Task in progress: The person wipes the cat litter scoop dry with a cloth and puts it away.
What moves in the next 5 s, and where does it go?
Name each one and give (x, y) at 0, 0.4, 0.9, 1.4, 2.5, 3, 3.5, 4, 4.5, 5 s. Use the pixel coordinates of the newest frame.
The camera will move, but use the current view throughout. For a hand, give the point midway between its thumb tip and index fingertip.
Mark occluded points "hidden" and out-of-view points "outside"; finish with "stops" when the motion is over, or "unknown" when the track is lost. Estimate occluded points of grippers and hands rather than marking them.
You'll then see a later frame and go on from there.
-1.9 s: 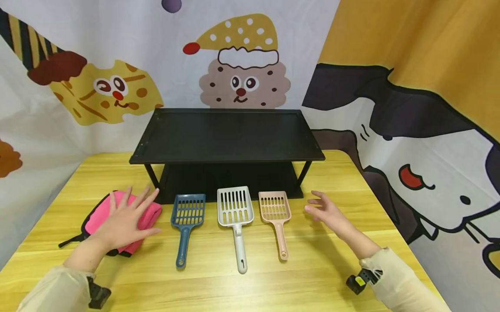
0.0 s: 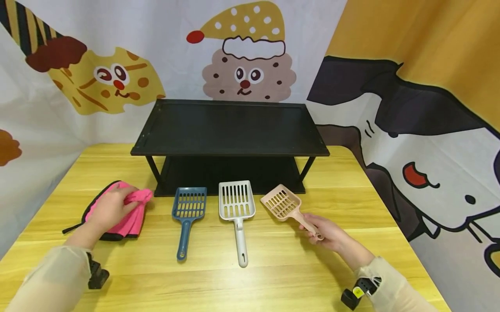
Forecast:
pink cloth with black trim: (117, 212) (126, 211) (145, 206) (177, 199) (217, 212) (206, 200) (222, 199) (215, 200) (199, 198) (211, 208)
pale pink litter scoop: (288, 209) (282, 208) (274, 208) (260, 208) (246, 207) (248, 202) (246, 208) (245, 206) (248, 210) (246, 191)
left hand: (138, 199) (131, 192) (153, 187) (192, 182) (237, 207) (226, 194) (242, 192) (231, 190) (213, 182) (222, 191)
right hand: (302, 217) (299, 215) (295, 216) (283, 214) (262, 209) (265, 207) (260, 211) (260, 212) (269, 217) (264, 201)

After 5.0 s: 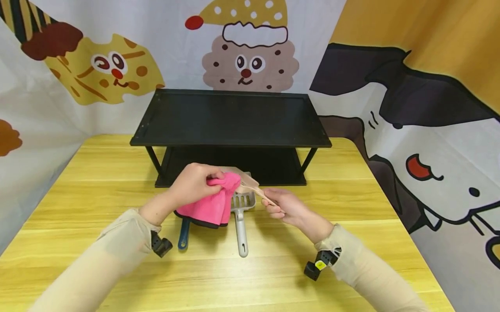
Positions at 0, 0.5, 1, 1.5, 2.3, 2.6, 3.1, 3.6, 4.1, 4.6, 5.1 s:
pink cloth with black trim: (211, 200) (205, 193) (207, 181) (202, 179) (208, 185) (210, 180) (205, 186) (211, 189) (219, 188) (214, 190) (205, 188)
pale pink litter scoop: (246, 184) (247, 182) (247, 180) (255, 184) (249, 195) (245, 197) (245, 195) (241, 198) (239, 202) (242, 199) (256, 188)
left hand: (222, 184) (217, 177) (214, 164) (209, 161) (216, 168) (221, 164) (221, 170) (234, 177) (242, 179) (238, 179) (228, 172)
right hand: (265, 193) (263, 192) (264, 191) (273, 194) (266, 198) (264, 199) (264, 198) (263, 195) (259, 199) (266, 196) (281, 187)

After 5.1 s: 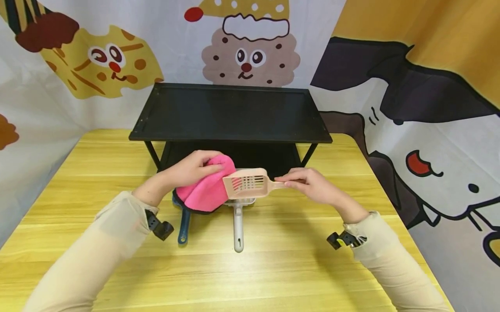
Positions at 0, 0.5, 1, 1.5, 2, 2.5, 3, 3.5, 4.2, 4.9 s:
pink cloth with black trim: (205, 184) (196, 177) (190, 177) (188, 176) (185, 177) stops
pale pink litter scoop: (256, 184) (284, 142) (292, 125) (292, 125) (287, 122) (288, 116) (290, 110) stops
left hand: (228, 167) (208, 160) (201, 158) (199, 155) (196, 155) (195, 156) (193, 155) (188, 152) stops
right hand: (281, 183) (309, 152) (314, 139) (321, 147) (310, 146) (306, 138) (304, 133) (289, 162) (245, 224) (245, 226)

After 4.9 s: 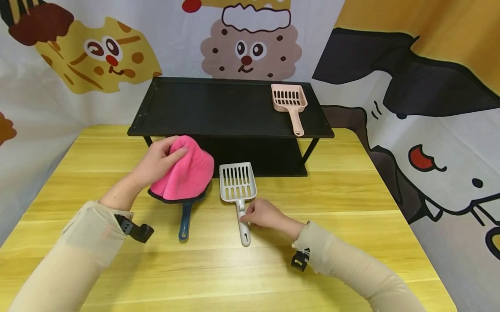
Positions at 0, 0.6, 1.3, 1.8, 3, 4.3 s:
pink cloth with black trim: (182, 171) (185, 172) (188, 170) (214, 185) (205, 184) (209, 178)
white litter scoop: (239, 196) (244, 184) (252, 183) (244, 183) (252, 183) (242, 183)
left hand: (190, 147) (190, 150) (196, 150) (237, 173) (221, 182) (225, 161)
right hand: (246, 222) (263, 199) (274, 193) (267, 191) (277, 192) (265, 190)

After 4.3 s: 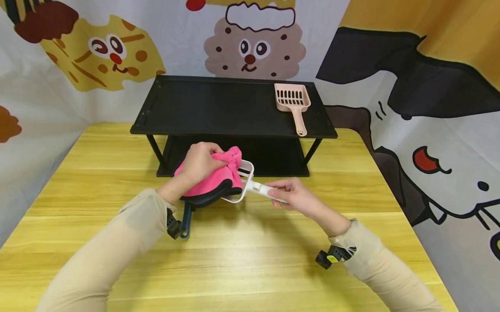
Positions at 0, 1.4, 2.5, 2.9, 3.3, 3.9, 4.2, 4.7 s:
pink cloth with black trim: (211, 177) (218, 185) (215, 175) (216, 174) (218, 171) (220, 170) (231, 171) (229, 175)
white litter scoop: (244, 183) (253, 168) (267, 179) (267, 178) (271, 190) (267, 190) (263, 197) (265, 193)
left hand: (228, 160) (228, 168) (226, 159) (230, 158) (232, 154) (236, 157) (251, 161) (250, 165)
right hand: (267, 190) (275, 184) (294, 189) (295, 186) (301, 192) (298, 193) (295, 194) (297, 188)

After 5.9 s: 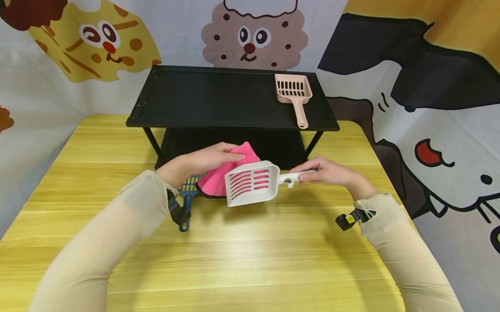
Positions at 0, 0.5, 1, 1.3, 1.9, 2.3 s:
pink cloth with black trim: (230, 171) (221, 171) (204, 167) (189, 164) (178, 162) (165, 160)
white litter scoop: (266, 181) (277, 175) (280, 162) (269, 145) (248, 123) (253, 107)
left hand: (248, 160) (235, 156) (210, 150) (192, 146) (176, 143) (161, 138)
right hand: (296, 178) (308, 175) (312, 167) (306, 154) (281, 141) (273, 128)

